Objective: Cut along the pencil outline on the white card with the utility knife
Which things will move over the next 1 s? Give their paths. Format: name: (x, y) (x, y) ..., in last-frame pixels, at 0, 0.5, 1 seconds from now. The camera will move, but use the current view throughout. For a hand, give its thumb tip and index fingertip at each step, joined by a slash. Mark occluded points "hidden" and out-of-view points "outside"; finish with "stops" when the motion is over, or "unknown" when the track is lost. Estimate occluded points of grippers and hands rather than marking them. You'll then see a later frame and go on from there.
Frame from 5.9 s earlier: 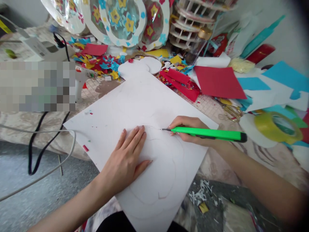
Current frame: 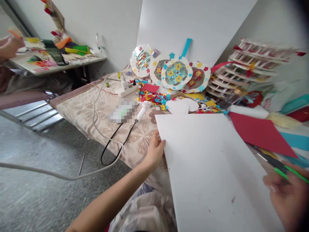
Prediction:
large white card with pencil outline: (210, 164) (206, 152) (206, 153)
left hand: (167, 140)/(163, 130) (170, 141)/(162, 126) (163, 157)/(165, 158)

